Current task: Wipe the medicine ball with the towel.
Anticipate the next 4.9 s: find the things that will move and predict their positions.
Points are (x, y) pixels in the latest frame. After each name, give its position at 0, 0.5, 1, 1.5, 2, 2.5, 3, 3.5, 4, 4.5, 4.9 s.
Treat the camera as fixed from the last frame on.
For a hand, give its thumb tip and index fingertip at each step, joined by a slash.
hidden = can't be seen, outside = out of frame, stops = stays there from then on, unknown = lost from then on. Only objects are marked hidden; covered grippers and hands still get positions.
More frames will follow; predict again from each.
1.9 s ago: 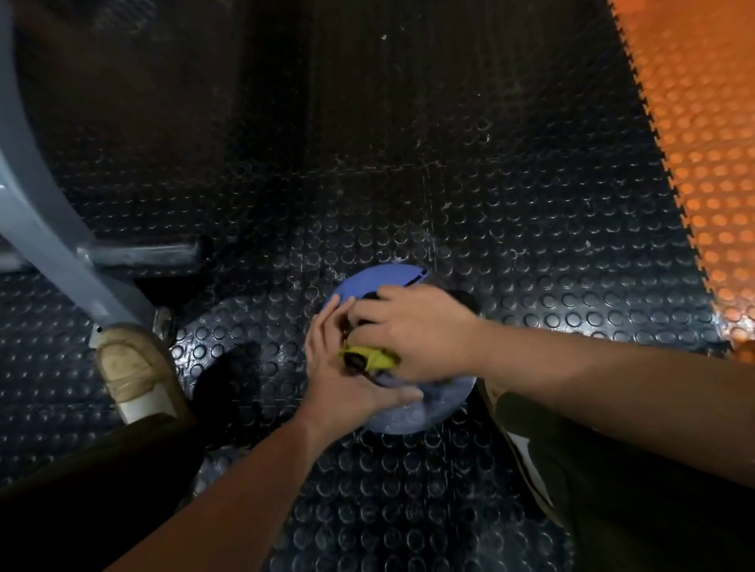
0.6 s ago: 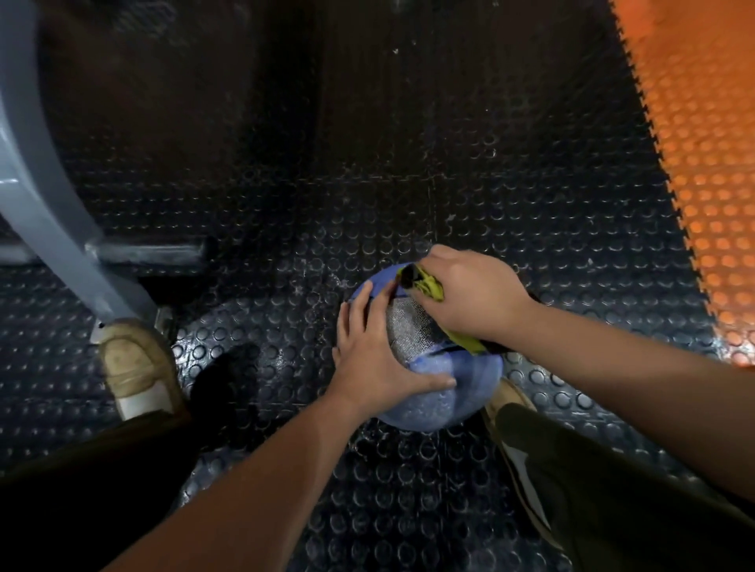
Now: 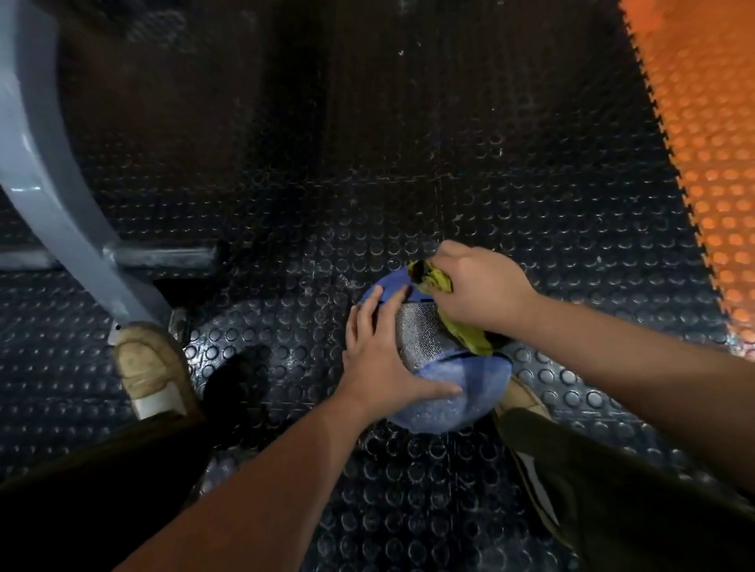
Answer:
yellow-green and black towel: (454, 311) (448, 318) (449, 312) (446, 312) (450, 308) (464, 326) (456, 324) (446, 338) (425, 315) (447, 351) (458, 338)
left hand: (461, 391)/(413, 284) (460, 380)/(400, 286) (465, 363)/(410, 277) (468, 364)/(402, 283) (461, 352)/(400, 272) (464, 355)/(412, 267) (451, 349)/(399, 269) (444, 359)/(394, 273) (459, 358)/(387, 276) (439, 359)/(397, 270) (449, 357)/(400, 270)
right hand: (424, 278)/(428, 268) (415, 296)/(413, 279) (426, 294)/(428, 281) (430, 287)/(405, 255) (437, 317)/(436, 306) (438, 306)/(432, 296) (417, 305)/(428, 300) (411, 310)/(422, 315) (400, 270)/(415, 278) (434, 357)/(445, 351) (445, 334)/(452, 334)

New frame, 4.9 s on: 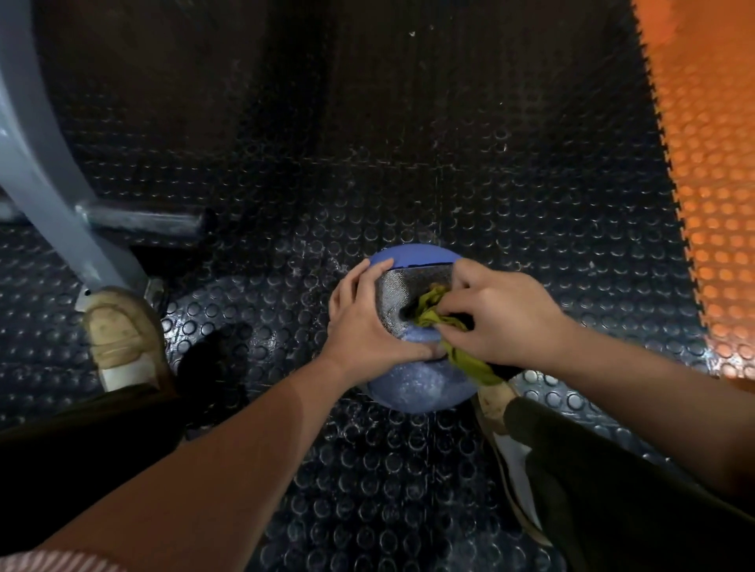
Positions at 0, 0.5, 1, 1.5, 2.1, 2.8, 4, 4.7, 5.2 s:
blue and grey medicine ball: (416, 328) (417, 331) (420, 342) (414, 348) (400, 350) (411, 321) (402, 344) (373, 345) (366, 345)
yellow-green and black towel: (454, 330) (494, 331) (515, 337) (385, 328) (482, 317) (481, 300) (505, 339) (462, 325) (432, 321)
left hand: (442, 349)/(400, 256) (438, 359)/(396, 265) (446, 397)/(398, 297) (437, 405)/(373, 320) (406, 417)/(355, 304) (420, 345)/(379, 257) (318, 298)/(359, 313) (368, 308)/(343, 290) (366, 310)/(370, 292)
right hand: (442, 326)/(449, 326) (479, 313)/(486, 316) (495, 297)/(499, 312) (378, 329)/(381, 327) (464, 278)/(480, 291) (454, 263)/(464, 263) (464, 292)/(466, 316) (428, 288)/(435, 292) (393, 282)/(390, 273)

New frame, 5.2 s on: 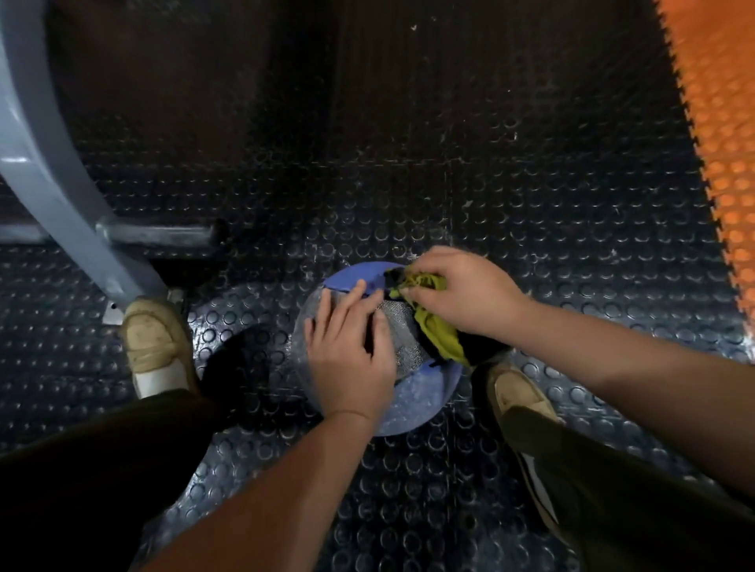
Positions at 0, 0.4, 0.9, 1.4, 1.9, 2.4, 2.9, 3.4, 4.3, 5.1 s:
blue and grey medicine ball: (377, 348) (373, 343) (367, 343) (373, 347) (370, 338) (377, 331) (374, 337) (372, 339) (377, 330) (375, 325)
yellow-green and black towel: (444, 321) (449, 354) (430, 337) (435, 326) (420, 308) (440, 318) (427, 326) (433, 352) (429, 300) (440, 348)
left hand: (376, 313)/(380, 294) (374, 302)/(379, 278) (346, 309)/(359, 278) (346, 321)/(354, 287) (345, 297)/(349, 270) (348, 286)/(346, 260) (354, 298)/(350, 273) (346, 303)/(348, 277) (351, 280)/(355, 258) (352, 267)/(362, 253)
right hand: (402, 283)/(399, 274) (420, 332)/(415, 328) (391, 304)/(384, 275) (402, 289)/(398, 281) (382, 265)/(380, 262) (409, 283)/(398, 274) (401, 301)/(390, 288) (420, 350)/(400, 332) (391, 251)/(399, 257) (420, 330)/(419, 329)

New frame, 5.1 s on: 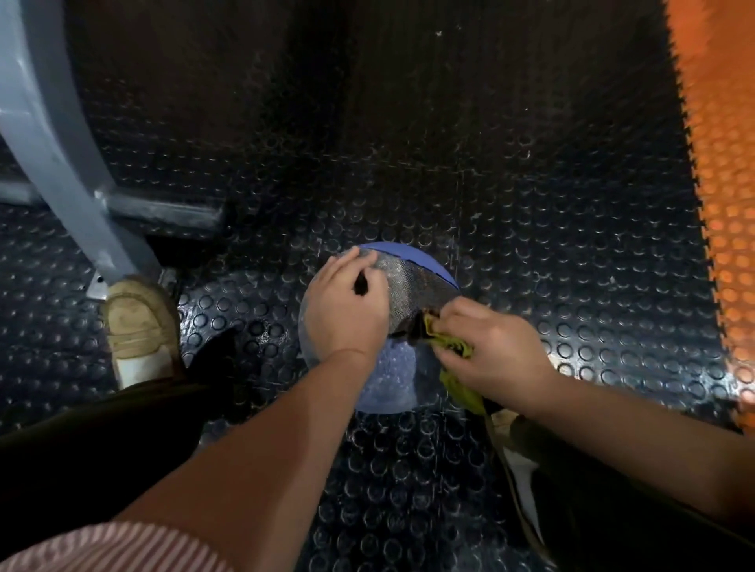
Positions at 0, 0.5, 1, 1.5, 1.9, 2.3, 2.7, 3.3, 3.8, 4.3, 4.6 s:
yellow-green and black towel: (452, 359) (441, 348) (471, 331) (460, 334) (480, 348) (440, 346) (477, 319) (447, 304) (480, 364) (469, 305) (448, 293)
left hand: (367, 267)/(377, 253) (364, 271)/(374, 254) (366, 272)/(374, 256) (369, 273)/(376, 256) (358, 275)/(369, 256) (354, 280)/(364, 259) (365, 284)/(372, 264) (367, 304)/(377, 287) (348, 274)/(360, 260) (366, 287)/(373, 269) (383, 286)/(384, 265)
right hand: (435, 338)/(430, 336) (422, 326)/(417, 324) (455, 315)/(443, 308) (449, 326)/(435, 321) (466, 334)/(453, 326) (428, 342)/(419, 328) (471, 296)/(465, 276) (424, 264)/(413, 260) (482, 344)/(474, 330) (464, 280)/(460, 261) (423, 270)/(420, 258)

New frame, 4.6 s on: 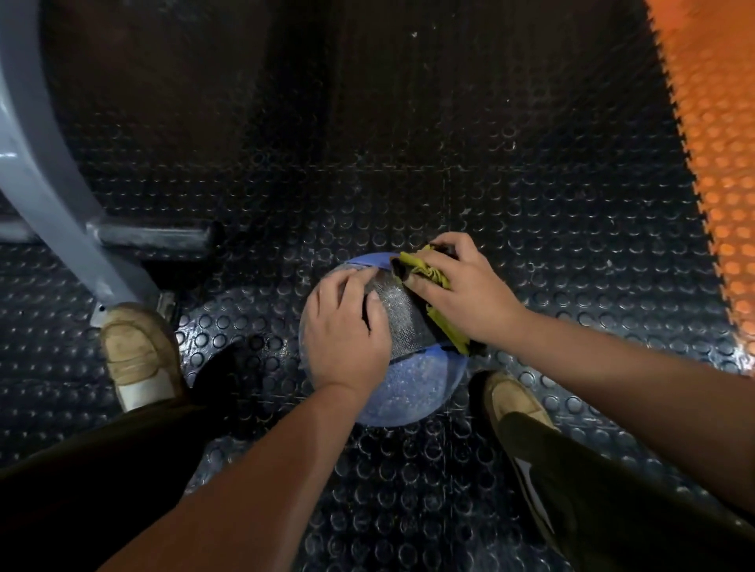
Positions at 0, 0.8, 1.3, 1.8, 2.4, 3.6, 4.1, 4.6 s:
blue and grey medicine ball: (385, 339) (383, 338) (381, 341) (386, 341) (403, 341) (382, 332) (378, 333) (375, 334)
yellow-green and black towel: (436, 292) (429, 319) (423, 301) (428, 311) (456, 327) (428, 340) (435, 337) (441, 341)
left hand: (369, 292)/(370, 271) (356, 295)/(359, 269) (357, 306)/(364, 277) (374, 306)/(379, 277) (403, 306)/(412, 273) (335, 290)/(362, 263) (335, 296)/(359, 265) (334, 298)/(353, 266)
right hand: (409, 272)/(406, 260) (398, 298)/(403, 281) (381, 248)/(392, 250) (407, 274)/(412, 268) (441, 298)/(446, 286) (422, 340)/(416, 329) (431, 343)/(416, 336) (442, 346)/(433, 344)

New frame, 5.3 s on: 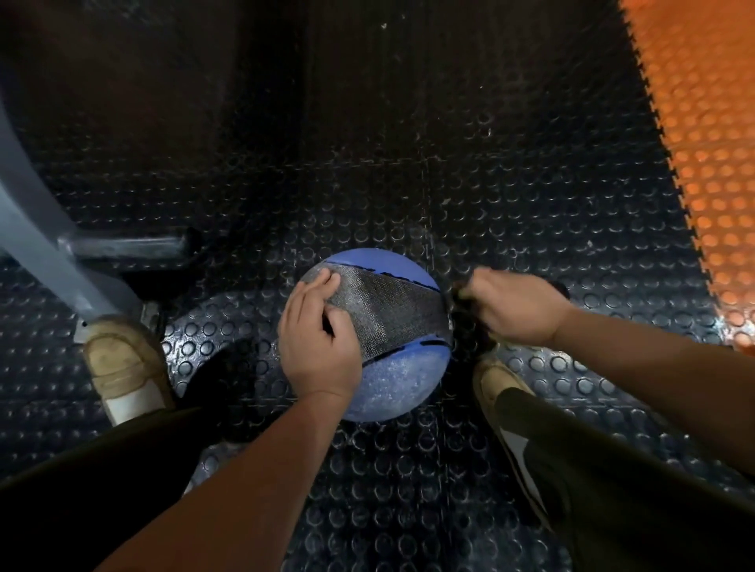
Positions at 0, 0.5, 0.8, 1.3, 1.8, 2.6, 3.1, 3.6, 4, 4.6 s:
blue and grey medicine ball: (367, 334) (360, 342) (368, 351) (389, 343) (382, 344) (362, 344) (362, 345) (363, 345) (370, 344) (387, 326)
yellow-green and black towel: (471, 314) (389, 293) (441, 300) (445, 290) (410, 291) (446, 296) (411, 271) (449, 303) (400, 292) (425, 275)
left hand: (328, 305)/(339, 273) (325, 319)/(335, 291) (345, 343)/(346, 310) (391, 329)/(387, 304) (371, 329)/(367, 305) (330, 324)/(331, 300) (340, 331)/(335, 307) (333, 329)/(329, 305) (354, 326)/(349, 304) (424, 375)/(385, 244)
right hand: (471, 298)/(458, 286) (378, 291)/(376, 262) (433, 272)/(427, 268) (445, 269)/(432, 253) (412, 290)/(401, 263) (438, 280)/(438, 268) (418, 260)/(418, 258) (440, 289)/(437, 281) (391, 268)/(395, 265) (403, 264)/(411, 241)

